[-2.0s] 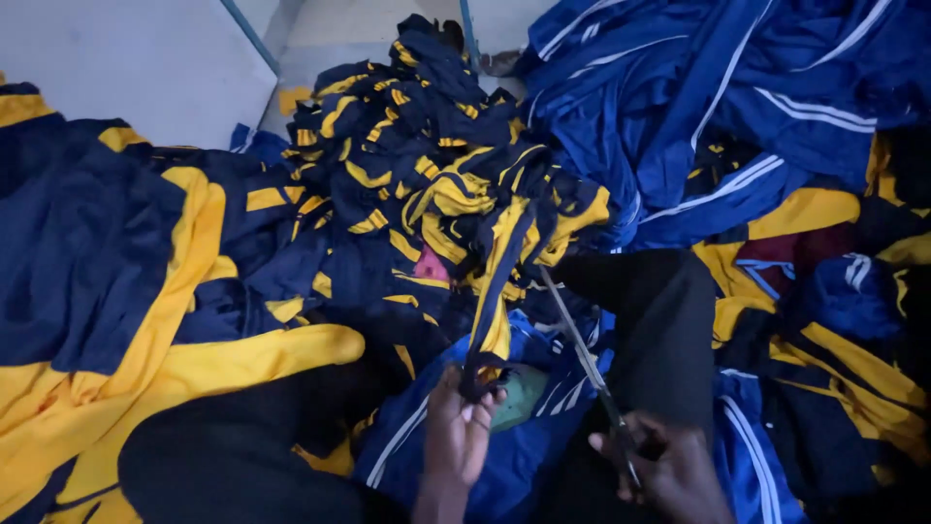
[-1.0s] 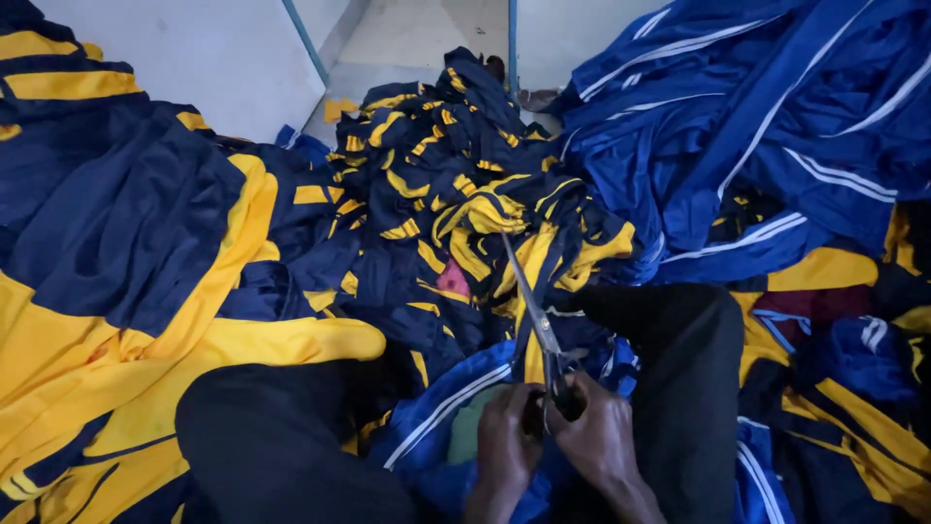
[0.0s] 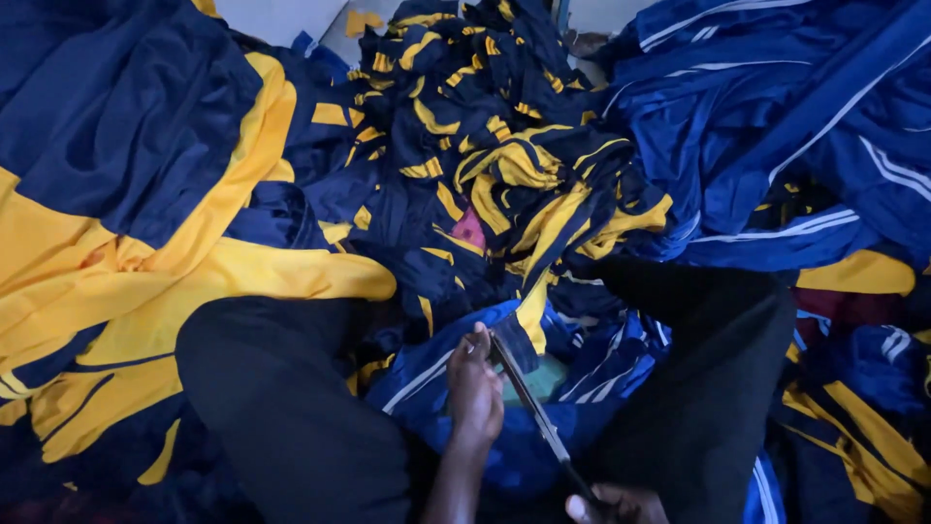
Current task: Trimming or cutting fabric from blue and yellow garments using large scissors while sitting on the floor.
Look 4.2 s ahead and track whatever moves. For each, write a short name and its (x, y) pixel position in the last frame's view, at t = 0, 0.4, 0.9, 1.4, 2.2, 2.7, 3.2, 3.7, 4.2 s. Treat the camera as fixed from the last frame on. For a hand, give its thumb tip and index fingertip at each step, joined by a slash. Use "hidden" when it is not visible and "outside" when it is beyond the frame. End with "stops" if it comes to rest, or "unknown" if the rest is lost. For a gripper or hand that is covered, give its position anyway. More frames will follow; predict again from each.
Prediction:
large tailor scissors: (551, 437) (554, 427) (588, 352) (592, 345) (912, 391) (712, 326) (827, 322) (659, 335) (668, 326)
navy and yellow garment: (535, 291) (535, 290) (552, 277) (587, 309) (516, 287) (492, 311) (593, 383) (561, 388) (560, 380)
left hand: (480, 326)/(493, 329) (486, 326)/(499, 325) (546, 361)/(538, 354) (539, 343)/(548, 366) (370, 344)/(414, 290) (456, 429)/(464, 407) unknown
right hand: (577, 493)/(577, 506) (562, 479)/(580, 501) (567, 408)/(570, 429) (567, 419)/(573, 414) outside (672, 410)/(664, 391) (688, 380)/(713, 357) (619, 423)/(606, 411) (605, 389)/(634, 399)

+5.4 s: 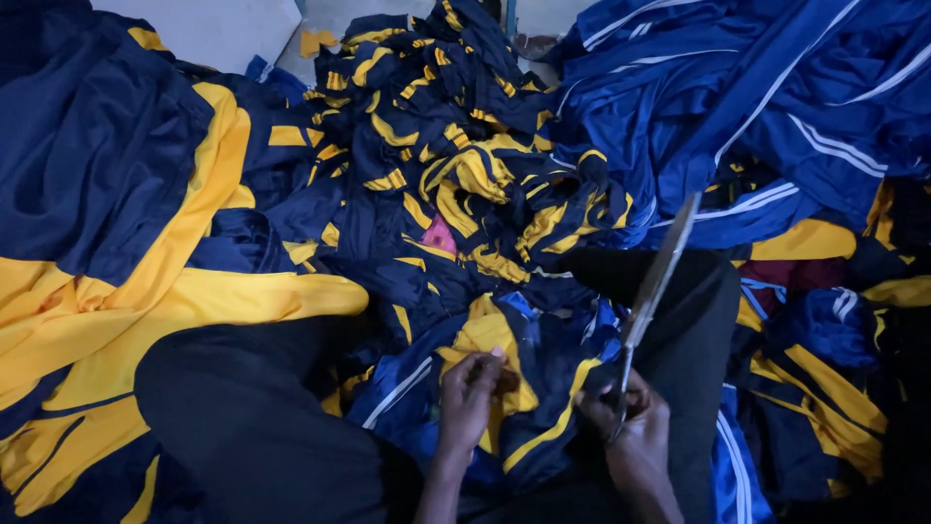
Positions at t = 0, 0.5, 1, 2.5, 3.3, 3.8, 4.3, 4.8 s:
large tailor scissors: (640, 320) (584, 367) (575, 383) (542, 366) (567, 361) (563, 370) (557, 371) (567, 370)
navy and yellow garment: (521, 378) (517, 388) (516, 391) (482, 330) (481, 318) stops
left hand: (497, 356)/(510, 359) (475, 346)/(473, 337) (496, 316)/(493, 316) (447, 306)/(454, 314) (465, 329)/(468, 302) (459, 314)/(461, 313) (468, 317)/(468, 315) (475, 318)/(451, 289)
right hand: (578, 393)/(587, 374) (547, 448)/(550, 411) (556, 466)/(568, 432) (570, 436)/(584, 402) (577, 415)/(590, 409) (597, 440)/(607, 405) (603, 436)/(605, 405) (605, 438)/(607, 408)

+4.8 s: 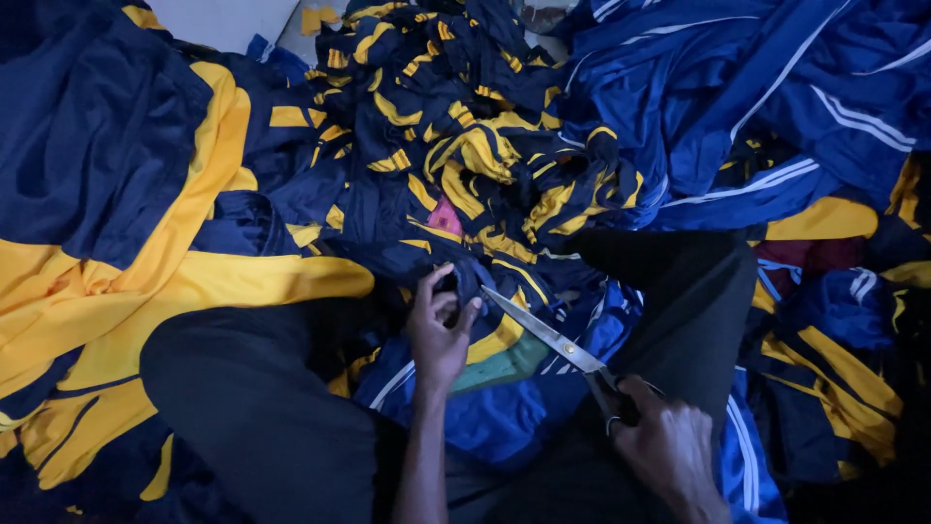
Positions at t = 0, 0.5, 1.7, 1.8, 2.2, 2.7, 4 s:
large tailor scissors: (572, 351) (570, 350) (554, 353) (554, 354) (553, 353) (558, 342) (550, 346)
left hand: (478, 298)/(454, 269) (466, 296)/(468, 292) (457, 292)/(457, 280) (457, 296)/(457, 282) (457, 293)/(457, 295) (448, 288)/(442, 273) (459, 291)/(455, 282)
right hand: (609, 418)/(612, 389) (609, 418)/(607, 391) (587, 417)/(600, 392) (587, 416)/(600, 393) (587, 413)/(598, 389) (595, 408)/(601, 379) (581, 410)/(595, 386)

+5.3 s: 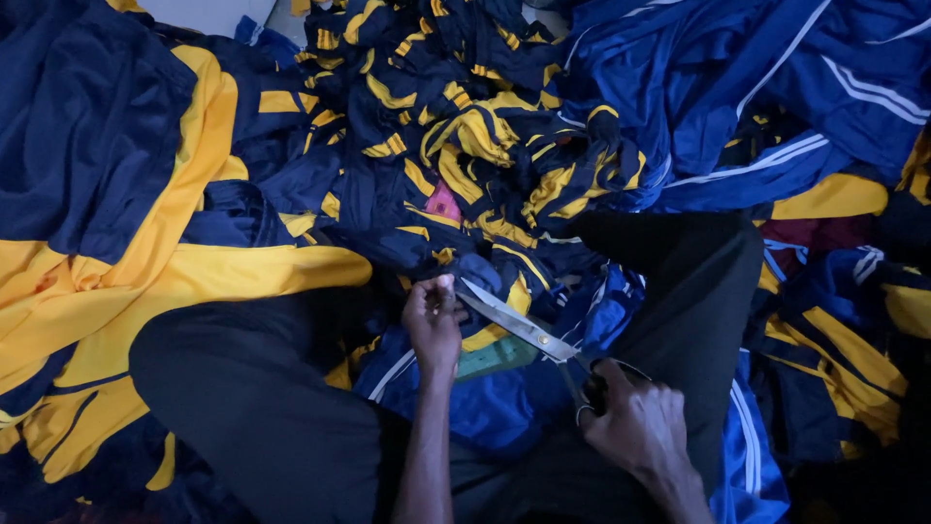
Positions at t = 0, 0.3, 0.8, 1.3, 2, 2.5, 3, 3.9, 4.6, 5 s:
large tailor scissors: (545, 342) (550, 336) (566, 322) (568, 322) (552, 332) (554, 330) (563, 321) (554, 329) (554, 328) (563, 318)
left hand: (445, 279)/(451, 282) (467, 282)/(469, 289) (439, 281)/(452, 287) (464, 290)/(462, 279) (481, 304)/(457, 266) (481, 304)/(460, 265) (480, 303)/(462, 268) (466, 289)/(462, 278) (475, 288)/(465, 273) (468, 284)/(458, 269)
right hand: (583, 401)/(592, 378) (580, 399)/(594, 370) (579, 379)/(593, 367) (586, 379)/(599, 366) (584, 393)/(594, 376) (585, 390)/(594, 378) (592, 390)/(597, 359) (586, 394)/(593, 375) (582, 387)/(590, 376) (569, 379)/(594, 375)

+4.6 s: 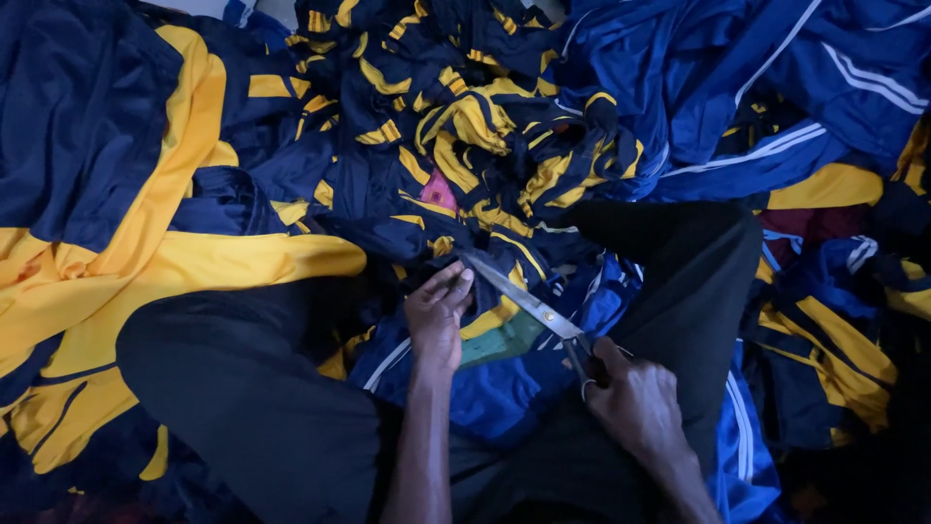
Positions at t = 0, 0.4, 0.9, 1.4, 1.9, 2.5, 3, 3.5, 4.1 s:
large tailor scissors: (551, 317) (561, 308) (556, 318) (566, 309) (563, 310) (597, 271) (580, 288) (571, 347) (592, 266)
navy and yellow garment: (480, 279) (476, 279) (478, 282) (480, 283) (478, 279) (514, 292) (519, 291) (469, 277) (490, 276)
left hand: (472, 277)/(462, 262) (465, 273)/(455, 258) (472, 276)/(465, 258) (453, 266)/(454, 256) (473, 275)/(455, 266) (437, 301)/(439, 282) (479, 294)/(477, 284) (465, 293)/(426, 248) (509, 335)/(487, 274)
right hand: (580, 376)/(587, 366) (567, 368)/(591, 365) (581, 374)/(593, 363) (579, 366)/(593, 361) (569, 364)/(594, 368) (556, 335)/(583, 327) (552, 355)/(578, 348) (575, 415)/(596, 418) (552, 344)/(573, 329)

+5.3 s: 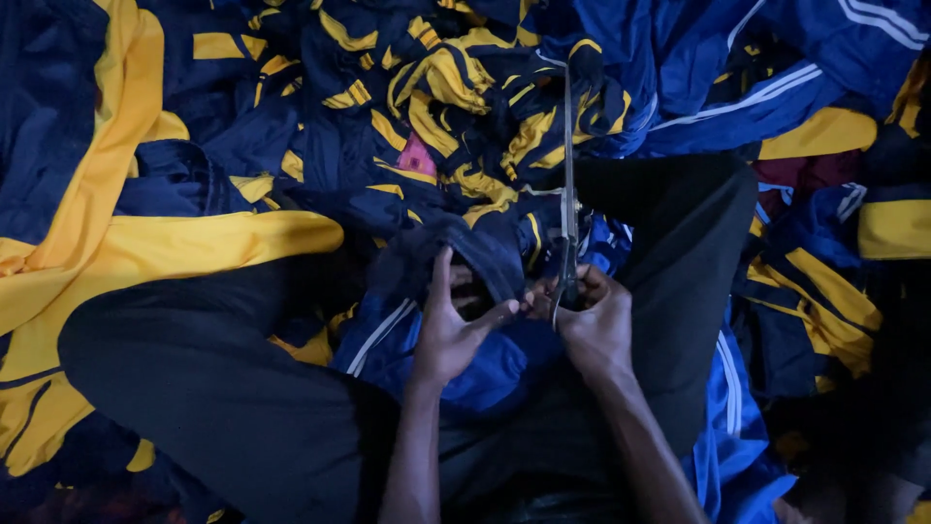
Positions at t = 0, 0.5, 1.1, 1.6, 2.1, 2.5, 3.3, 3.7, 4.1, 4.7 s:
large tailor scissors: (569, 218) (612, 216) (547, 345) (540, 322) (559, 318) (545, 337) (549, 315) (545, 335) (543, 329) (563, 323)
navy and yellow garment: (477, 250) (465, 255) (458, 250) (452, 249) stops
left hand: (511, 301)/(445, 243) (468, 273)/(454, 239) (445, 270)/(425, 234) (453, 273)/(435, 235) (453, 274)/(414, 225) (448, 279)/(417, 234) (459, 287)/(428, 231) (456, 283)/(418, 229) (470, 292)/(440, 237) (456, 275)/(425, 231)
right hand: (515, 297)/(542, 284) (581, 305)/(599, 290) (552, 423)/(584, 406) (559, 398)/(572, 381) (565, 392)/(588, 394) (560, 407)/(587, 395) (567, 395)/(578, 369) (567, 407)/(591, 385) (579, 405)/(591, 374) (574, 396)/(601, 379)

